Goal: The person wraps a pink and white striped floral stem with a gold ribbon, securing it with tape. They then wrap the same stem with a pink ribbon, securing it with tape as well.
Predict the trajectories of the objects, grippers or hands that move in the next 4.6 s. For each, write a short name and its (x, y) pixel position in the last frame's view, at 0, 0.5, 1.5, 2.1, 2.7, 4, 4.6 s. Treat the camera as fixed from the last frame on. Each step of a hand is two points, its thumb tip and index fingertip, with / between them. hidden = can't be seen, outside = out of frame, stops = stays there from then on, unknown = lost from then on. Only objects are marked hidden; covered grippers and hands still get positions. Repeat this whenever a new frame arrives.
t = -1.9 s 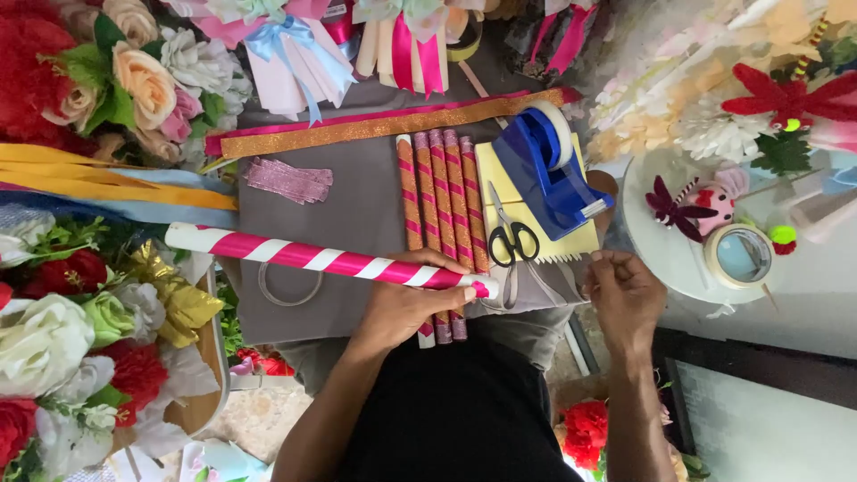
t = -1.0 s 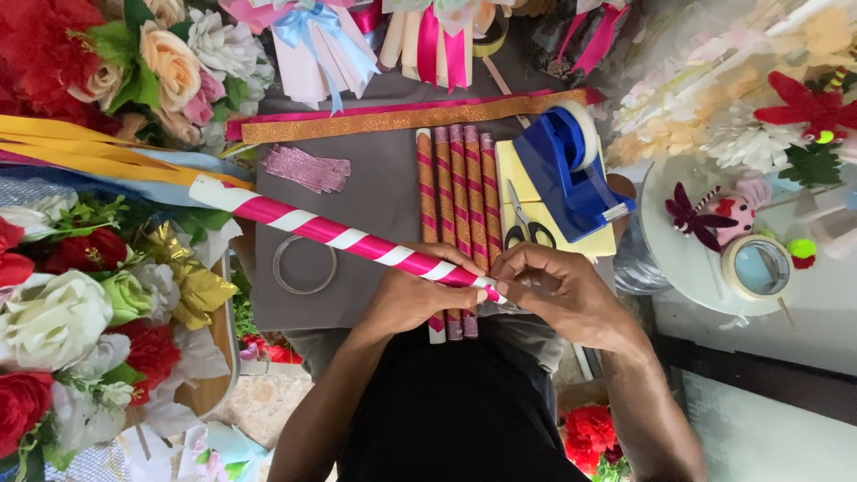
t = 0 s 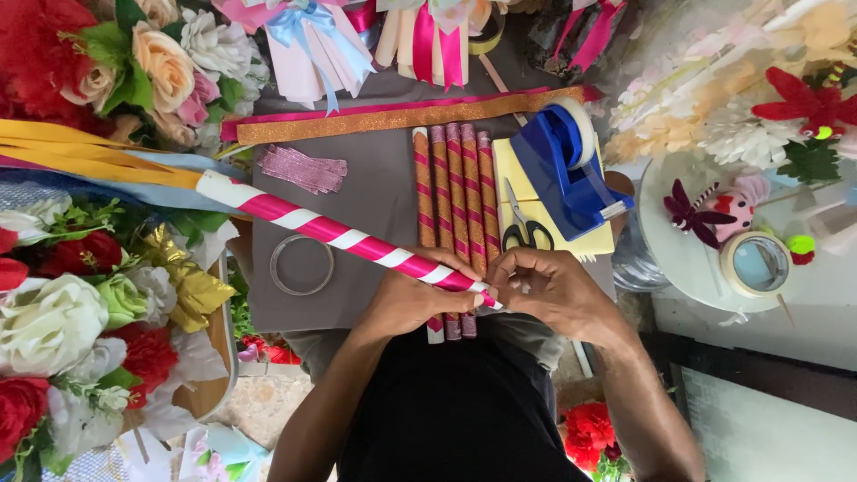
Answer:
pink and white striped stick: (351, 240) (348, 249) (345, 247) (346, 249) (339, 264) (330, 310) (330, 310)
left hand: (484, 306)/(481, 278) (478, 311)/(481, 281) (479, 313)/(480, 285) (476, 313)/(475, 285) (463, 337)/(468, 304) (296, 229)/(331, 258) (299, 228)/(332, 259)
right hand: (484, 296)/(489, 296) (493, 288)/(494, 290) (489, 302)/(494, 305) (492, 295)/(486, 308) (481, 308)/(480, 318) (259, 139)/(256, 125) (253, 134)/(254, 127)

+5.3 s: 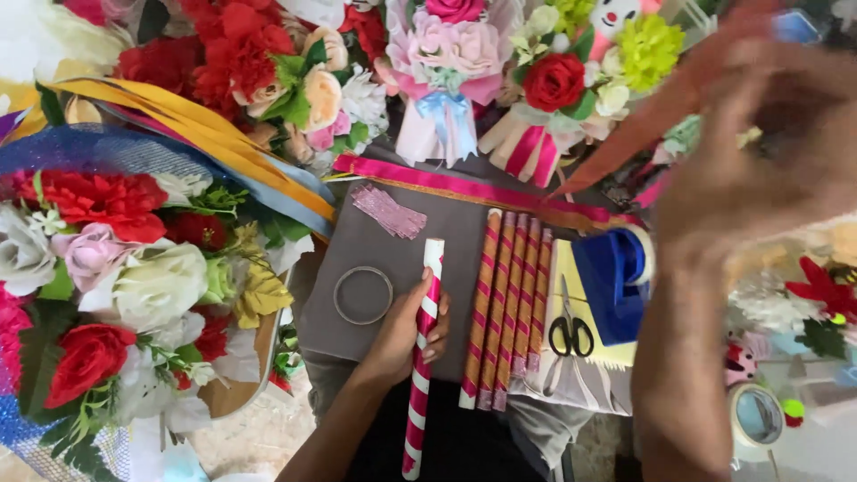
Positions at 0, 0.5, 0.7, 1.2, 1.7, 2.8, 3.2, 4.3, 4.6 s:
pink and white striped stick: (423, 357) (458, 357) (462, 363) (471, 362) (473, 364) (473, 360) (474, 360) (483, 324) (491, 324)
gold glitter ribbon: (649, 120) (575, 389) (531, 348) (528, 345) (537, 331) (533, 349) (534, 350) (519, 344) (523, 344)
left hand: (428, 272)/(444, 317) (476, 277)/(481, 324) (492, 288)/(484, 334) (513, 288)/(510, 336) (515, 299)/(516, 343) (528, 315)/(539, 321) (529, 318)/(537, 322) (513, 318)/(504, 340) (519, 323)/(510, 345)
right hand: (721, 54)/(707, 58) (687, 335)/(717, 346) (534, 308)/(539, 303) (526, 308)/(531, 304) (537, 306)/(544, 306) (529, 317)/(537, 319) (533, 317)/(538, 319) (631, 377)/(623, 375) (630, 373)/(622, 376)

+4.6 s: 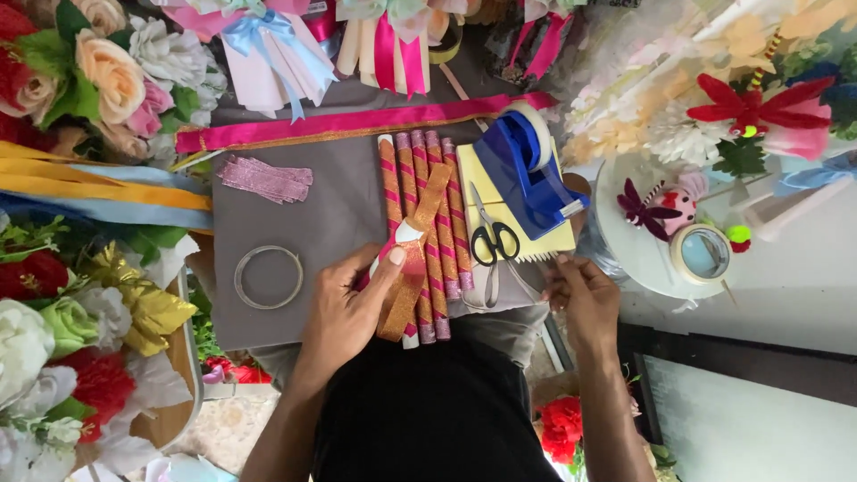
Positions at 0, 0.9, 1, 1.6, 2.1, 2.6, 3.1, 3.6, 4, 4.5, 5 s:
pink and white striped stick: (375, 268) (340, 320) (335, 319) (335, 320) (341, 323) (346, 324) (344, 323) (372, 291) (364, 327) (367, 331) (370, 336)
gold glitter ribbon: (408, 278) (409, 230) (402, 226) (400, 227) (402, 227) (407, 226) (406, 227) (417, 255) (409, 252) (414, 262) (414, 267)
left hand: (400, 257)/(406, 282) (413, 263)/(408, 252) (412, 262)/(408, 250) (411, 265)/(406, 255) (418, 268)/(413, 286) (419, 272)/(414, 287) (413, 270)/(414, 285) (413, 255)/(410, 292) (395, 230)/(400, 283) (376, 220)/(394, 282) (380, 221)/(394, 291)
right hand: (562, 258)/(557, 264) (449, 265)/(438, 259) (435, 259)/(428, 254) (429, 264)/(430, 252) (444, 244)/(428, 223) (446, 250)/(436, 239) (440, 252)/(431, 238) (429, 260)/(413, 222) (386, 272)/(403, 272) (399, 256)/(411, 261) (397, 257)/(397, 263)

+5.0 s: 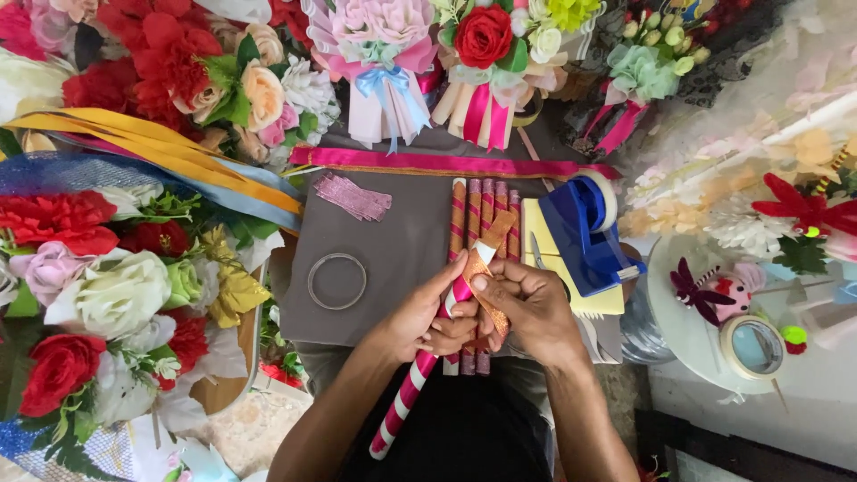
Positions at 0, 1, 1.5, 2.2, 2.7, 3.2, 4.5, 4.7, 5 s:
pink and white striped stick: (433, 347) (436, 332) (437, 341) (446, 312) (443, 327) (456, 314) (448, 320) (454, 306) (454, 307)
left hand: (462, 246)/(460, 311) (453, 237)/(452, 300) (459, 248)/(453, 309) (465, 235)/(461, 301) (456, 248)/(447, 310) (469, 246)/(478, 314) (455, 243)/(459, 305) (468, 244)/(473, 310) (465, 240)/(466, 304)
right hand: (474, 280)/(470, 286) (473, 273)/(481, 286) (479, 281)/(471, 279) (484, 271)/(483, 277) (475, 278)/(477, 278) (486, 269)/(477, 272) (476, 272)/(470, 274) (482, 265)/(476, 267) (476, 264)/(471, 259)

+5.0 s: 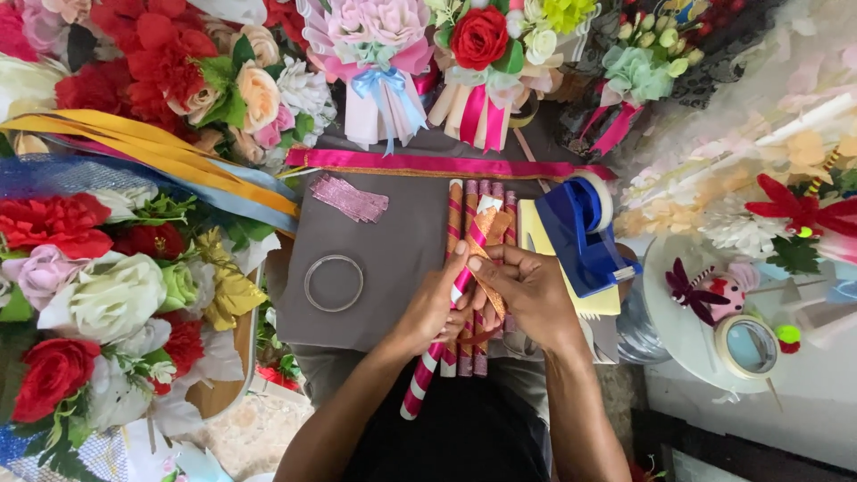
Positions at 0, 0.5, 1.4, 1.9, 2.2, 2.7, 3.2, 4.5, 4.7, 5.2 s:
pink and white striped stick: (450, 308) (443, 306) (457, 302) (445, 297) (447, 297) (451, 306) (458, 292) (466, 287) (462, 286) (455, 278)
left hand: (460, 241)/(462, 305) (448, 233)/(446, 297) (467, 244)/(467, 308) (449, 231)/(448, 296) (450, 233)/(449, 294) (455, 240)/(456, 306) (466, 245)/(465, 311) (466, 235)/(480, 306) (465, 242)/(468, 307) (455, 233)/(460, 298)
right hand: (472, 265)/(467, 261) (470, 265)/(472, 278) (477, 264)/(470, 266) (473, 266)/(476, 280) (472, 265)/(474, 278) (474, 272)/(469, 277) (479, 266)/(474, 269) stops

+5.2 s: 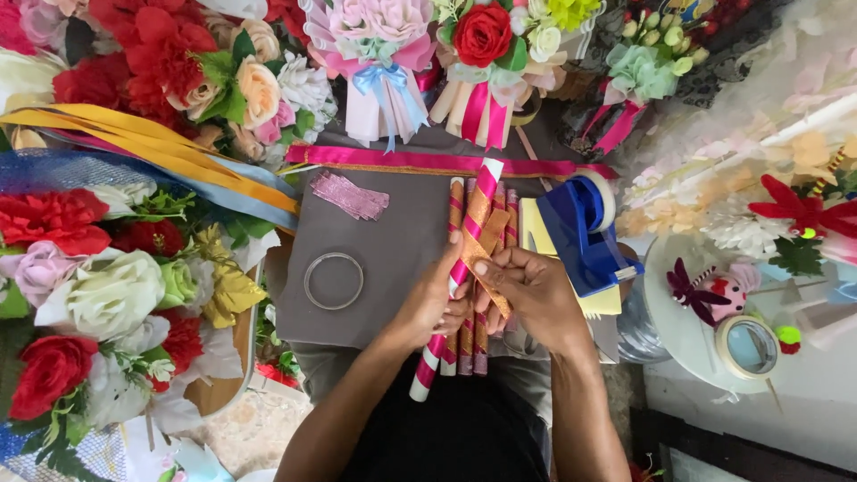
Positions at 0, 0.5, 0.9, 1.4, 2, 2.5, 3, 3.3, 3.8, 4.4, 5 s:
pink and white striped stick: (457, 278) (457, 288) (458, 295) (468, 276) (456, 271) (459, 279) (472, 269) (469, 270) (458, 263) (459, 271) (472, 266)
left hand: (456, 233)/(461, 299) (456, 240)/(450, 301) (456, 243)/(452, 306) (468, 243)/(469, 307) (452, 229)/(452, 295) (454, 243)/(448, 302) (471, 245)/(473, 306) (468, 243)/(469, 304) (453, 231)/(453, 293) (452, 243)/(447, 298) (466, 241)/(472, 307)

